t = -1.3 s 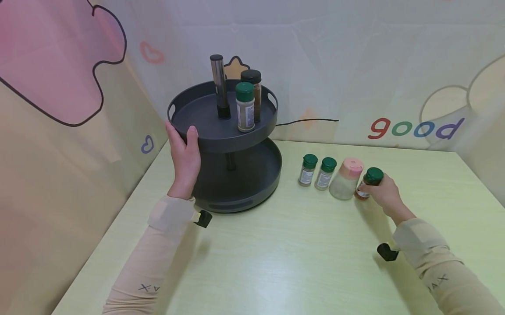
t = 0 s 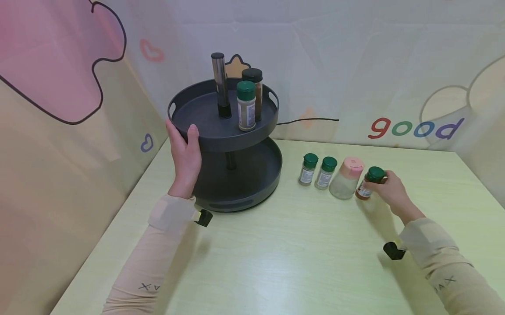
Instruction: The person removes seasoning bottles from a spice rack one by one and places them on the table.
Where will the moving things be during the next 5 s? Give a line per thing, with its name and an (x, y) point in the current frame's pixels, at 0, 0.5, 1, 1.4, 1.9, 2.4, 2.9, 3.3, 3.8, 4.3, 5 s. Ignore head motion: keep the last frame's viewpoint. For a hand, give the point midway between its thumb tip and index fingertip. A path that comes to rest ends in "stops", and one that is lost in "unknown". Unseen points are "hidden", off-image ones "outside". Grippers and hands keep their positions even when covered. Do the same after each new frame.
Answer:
right hand: (364, 176) (370, 168) (375, 159) (373, 152) (357, 145) (338, 139) (320, 136) (313, 135) (303, 132) (289, 125) (272, 113)

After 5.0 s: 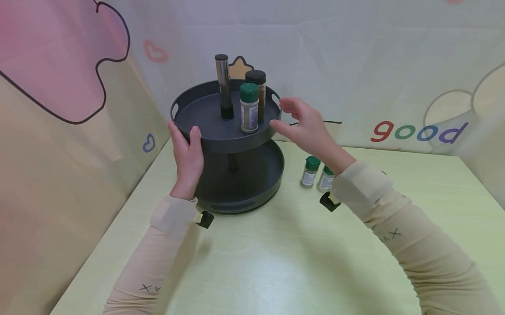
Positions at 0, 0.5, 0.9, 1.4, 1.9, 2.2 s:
right hand: (275, 115) (266, 107) (259, 106) (254, 106) (250, 106) unknown

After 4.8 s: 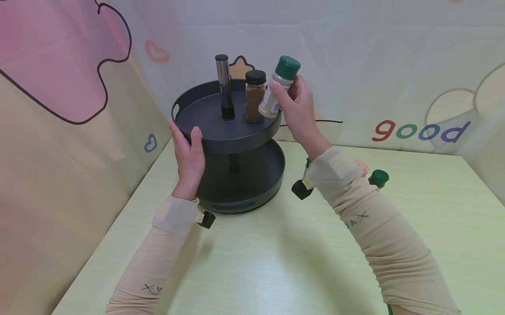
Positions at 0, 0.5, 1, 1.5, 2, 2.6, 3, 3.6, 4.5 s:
green-capped bottle of pale spice: (279, 87) (291, 86) (304, 96) (313, 112) (318, 126) (328, 139) (339, 144) (361, 146) (389, 149)
right hand: (276, 85) (289, 84) (300, 94) (308, 110) (311, 121) (321, 134) (330, 139) (351, 142) (375, 144)

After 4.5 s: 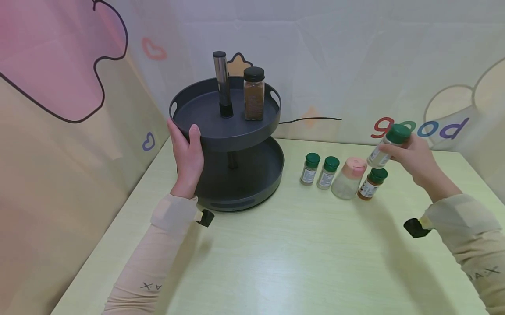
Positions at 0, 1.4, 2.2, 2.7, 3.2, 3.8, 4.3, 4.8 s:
green-capped bottle of pale spice: (388, 146) hidden hidden (396, 180) (394, 184) (393, 186) stops

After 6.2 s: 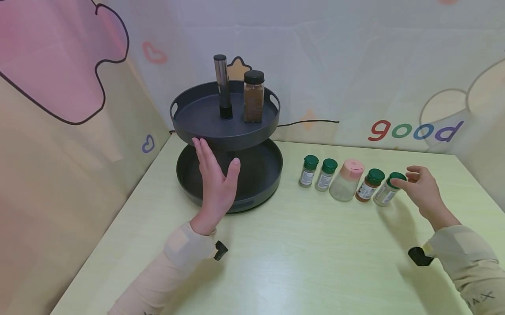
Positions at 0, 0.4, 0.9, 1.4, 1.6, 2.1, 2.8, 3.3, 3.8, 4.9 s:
right hand: (393, 170) (389, 168) (386, 165) (386, 161) (382, 157) (363, 144) (328, 131) (305, 124) (291, 118) unknown

